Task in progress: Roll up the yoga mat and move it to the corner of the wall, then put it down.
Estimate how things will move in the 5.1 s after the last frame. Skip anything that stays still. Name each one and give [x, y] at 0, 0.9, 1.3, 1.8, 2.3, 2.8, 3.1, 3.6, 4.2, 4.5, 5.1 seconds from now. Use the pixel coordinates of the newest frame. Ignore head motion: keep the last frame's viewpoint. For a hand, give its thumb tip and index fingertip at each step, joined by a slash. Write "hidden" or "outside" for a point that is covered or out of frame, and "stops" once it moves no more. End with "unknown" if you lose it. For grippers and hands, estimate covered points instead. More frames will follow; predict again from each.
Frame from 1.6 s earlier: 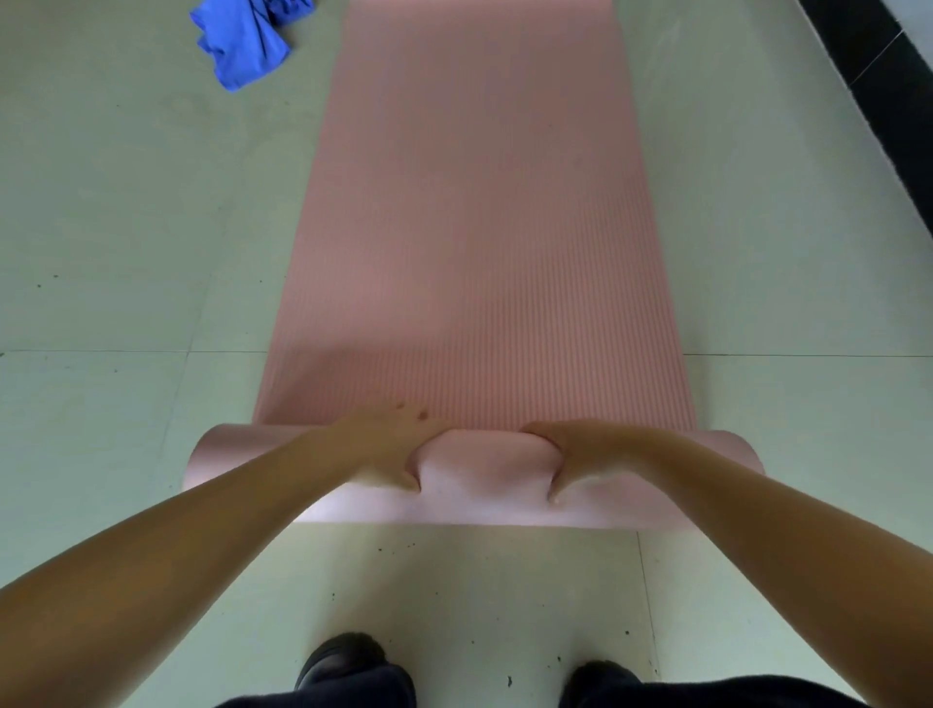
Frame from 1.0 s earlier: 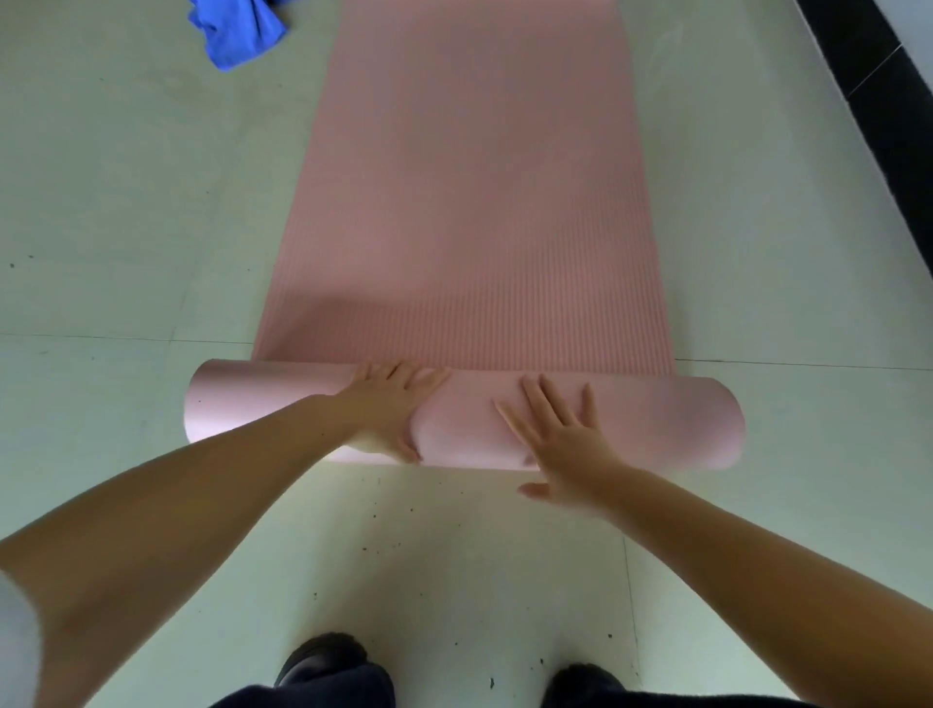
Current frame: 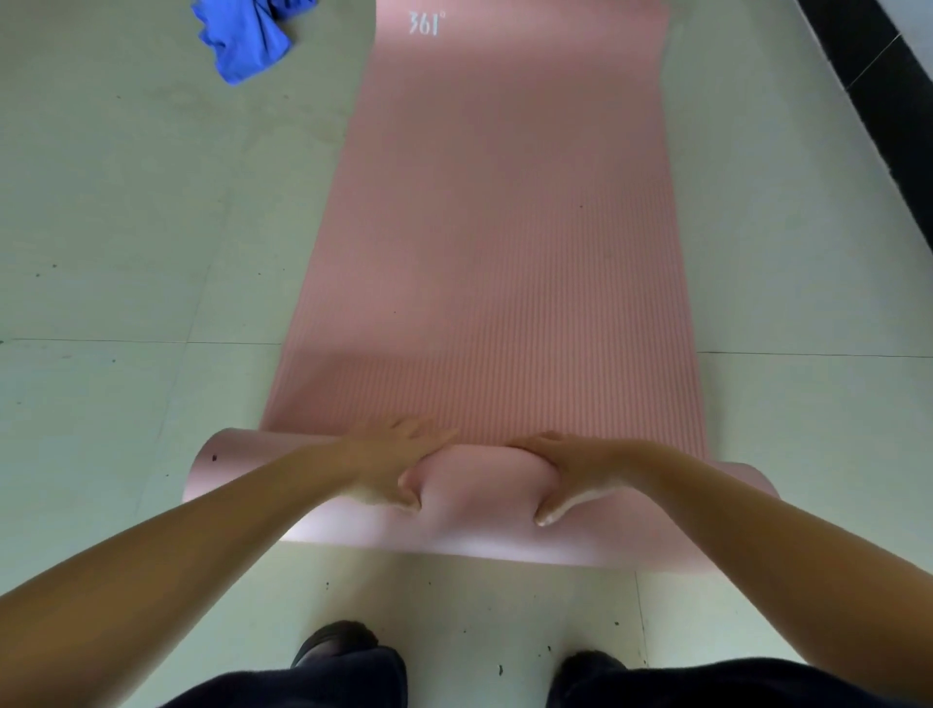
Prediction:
pink yoga mat: [493, 321] [494, 250] [484, 276] [485, 307] [479, 266] [479, 269] [490, 362] [492, 303] [492, 315] [494, 437] [485, 362]
left hand: [418, 502]/[451, 424] [445, 412]/[452, 313] [441, 432]/[475, 372] [418, 437]/[439, 358] [450, 408]/[457, 312] [420, 430]/[452, 343] [418, 500]/[465, 413] [443, 438]/[450, 334] [438, 419]/[461, 333] [423, 530]/[462, 429] [440, 438]/[441, 324]
right hand: [538, 519]/[509, 437] [518, 416]/[511, 321] [545, 459]/[518, 382] [526, 431]/[514, 377] [518, 434]/[510, 334] [521, 416]/[499, 331] [529, 509]/[495, 421] [509, 426]/[508, 340] [517, 428]/[498, 342] [521, 530]/[490, 429] [520, 440]/[514, 356]

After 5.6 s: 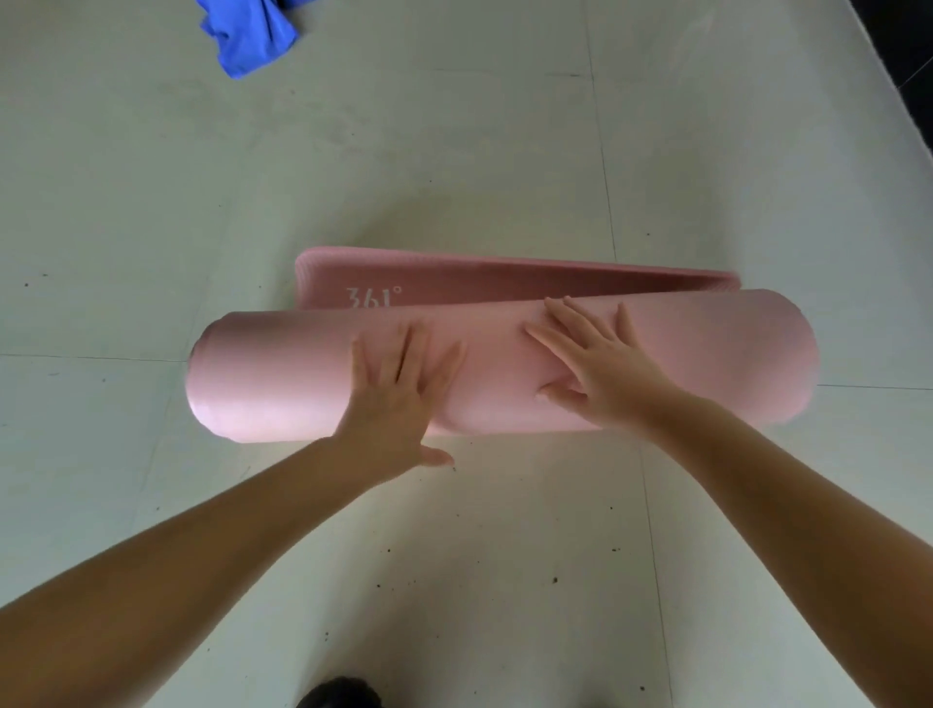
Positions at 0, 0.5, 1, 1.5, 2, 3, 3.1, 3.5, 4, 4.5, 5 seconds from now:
pink yoga mat: [503, 362] [512, 296] [511, 286] outside [751, 43] [784, 215] [821, 192] hidden hidden hidden hidden
left hand: [444, 472]/[442, 346] [350, 283]/[283, 234] [268, 254]/[214, 250] unknown
right hand: [537, 383]/[525, 314] [516, 268]/[504, 224] [500, 276]/[501, 213] unknown

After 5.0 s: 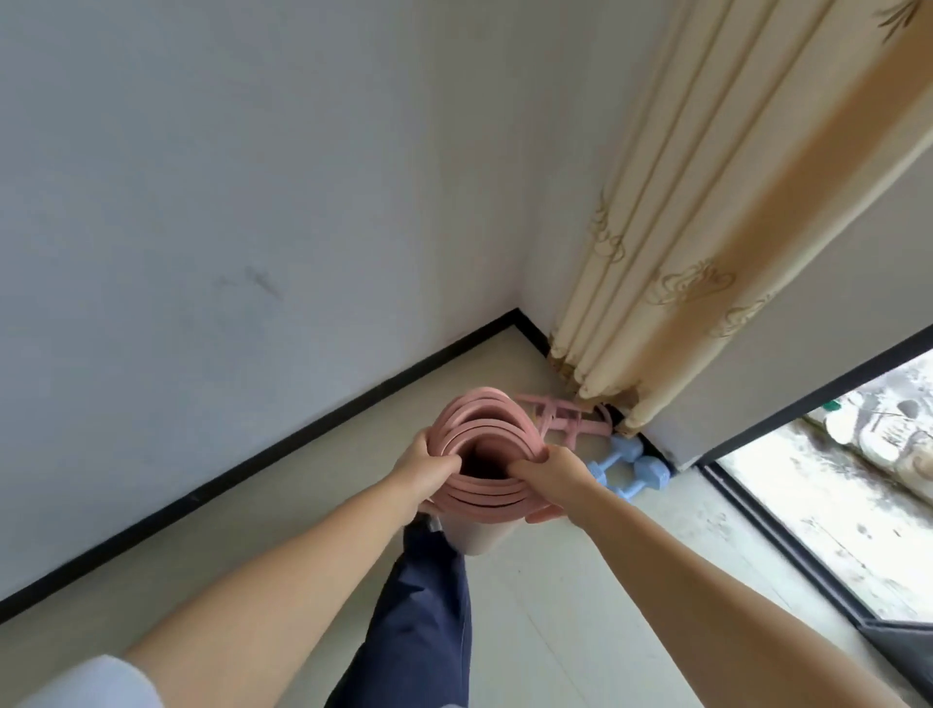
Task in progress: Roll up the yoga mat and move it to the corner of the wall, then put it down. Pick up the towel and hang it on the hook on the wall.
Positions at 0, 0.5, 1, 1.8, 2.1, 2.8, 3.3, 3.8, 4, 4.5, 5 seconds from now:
pink yoga mat: [484, 467] [527, 316] [538, 269] [538, 259] [534, 264] [534, 264] [534, 264] hidden hidden hidden hidden
left hand: [454, 461]/[450, 431] [510, 278]/[498, 278] [528, 234]/[519, 235] [527, 220]/[503, 221] [528, 196]/[515, 189] [530, 201]/[506, 184] [400, 349]/[350, 358] outside outside unknown
right hand: [510, 465]/[520, 464] [545, 293]/[553, 300] [548, 241]/[556, 252] [556, 224]/[575, 237] [558, 192]/[564, 185] [563, 188]/[556, 190] [451, 313]/[450, 322] outside outside outside unknown

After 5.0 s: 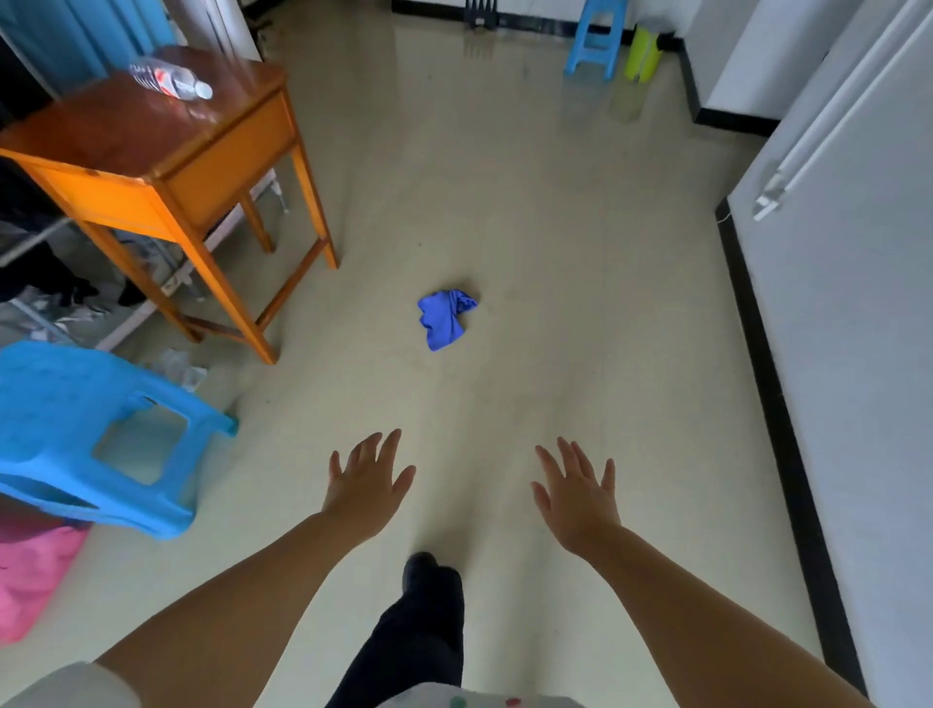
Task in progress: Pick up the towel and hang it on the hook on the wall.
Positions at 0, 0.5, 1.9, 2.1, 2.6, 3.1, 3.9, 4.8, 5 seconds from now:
blue towel: [443, 317] [443, 317] [443, 317] [443, 317] [446, 309] [448, 224] [473, 106] [327, 308] [222, 473]
left hand: [407, 462]/[394, 425] [404, 270]/[396, 252] [426, 266]/[432, 265] [434, 290]/[443, 285] [444, 298]/[451, 297] [439, 218]/[437, 217] [478, 88]/[473, 75] [369, 281]/[382, 265] [257, 467]/[308, 475]
right hand: [536, 480]/[542, 442] [489, 288]/[495, 270] [438, 275]/[446, 278] [448, 301]/[455, 300] [445, 307]/[450, 308] [452, 227]/[454, 221] [491, 130]/[503, 133] [320, 311]/[274, 280] [152, 592]/[125, 523]

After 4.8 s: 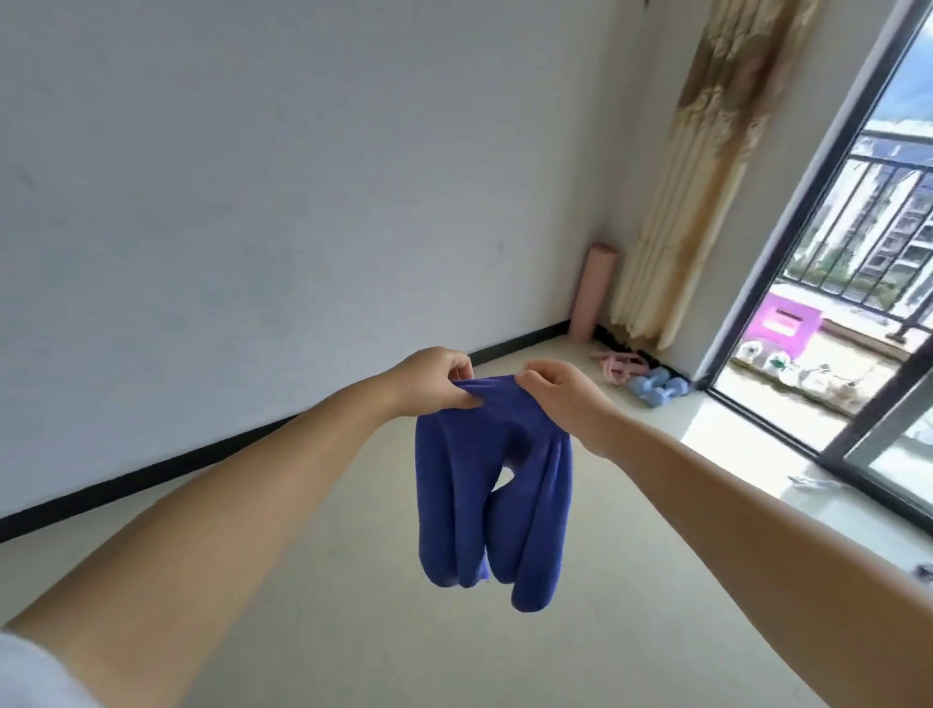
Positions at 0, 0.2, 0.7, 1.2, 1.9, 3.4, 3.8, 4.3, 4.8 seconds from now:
blue towel: [493, 474] [598, 428] [629, 308] [672, 244] [625, 145] [550, 74] [565, 63] hidden hidden
left hand: [480, 399]/[468, 394] [575, 349]/[559, 353] [655, 242]/[639, 252] [678, 191]/[664, 195] [637, 102]/[626, 105] [556, 4]/[551, 0] [551, 77]/[546, 69] [586, 232]/[569, 242] [680, 338]/[675, 349]
right hand: [522, 377]/[535, 395] [611, 333]/[618, 351] [669, 252]/[671, 264] [689, 190]/[692, 203] [644, 100]/[650, 109] [564, 9]/[562, 13] [564, 94]/[560, 83] [581, 242]/[570, 237] [645, 316]/[631, 322]

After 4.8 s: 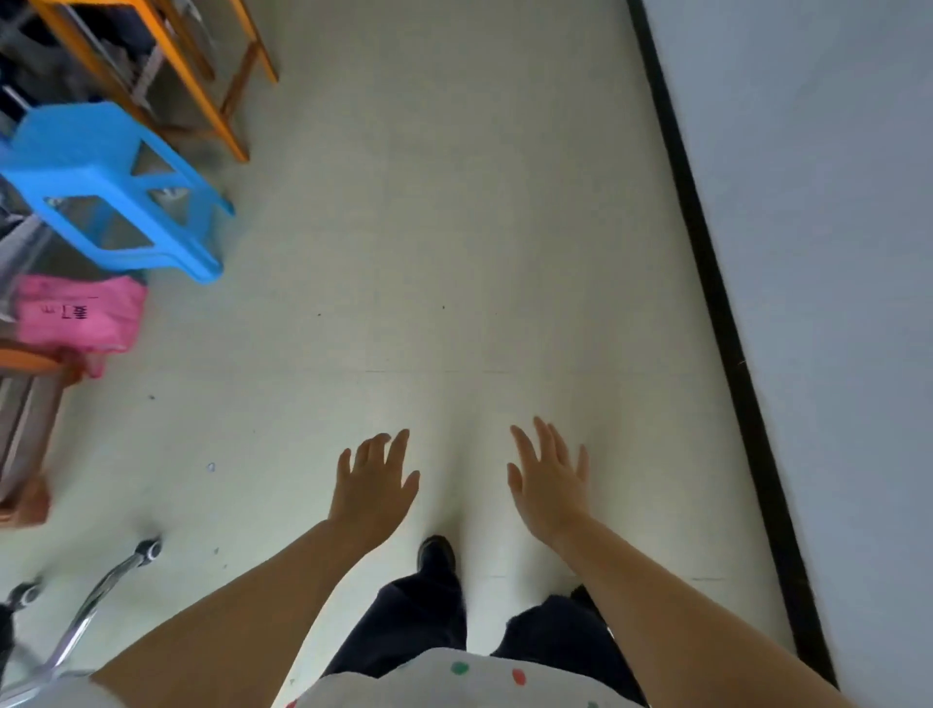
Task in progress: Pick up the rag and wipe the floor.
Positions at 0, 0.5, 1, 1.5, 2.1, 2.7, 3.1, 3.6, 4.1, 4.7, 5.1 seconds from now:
left hand: [415, 466]/[401, 423] [395, 287]/[385, 263] [351, 88]/[339, 73] outside outside outside outside outside outside outside outside
right hand: [513, 458]/[518, 418] [478, 284]/[485, 259] [430, 82]/[430, 69] outside outside outside outside outside outside outside outside

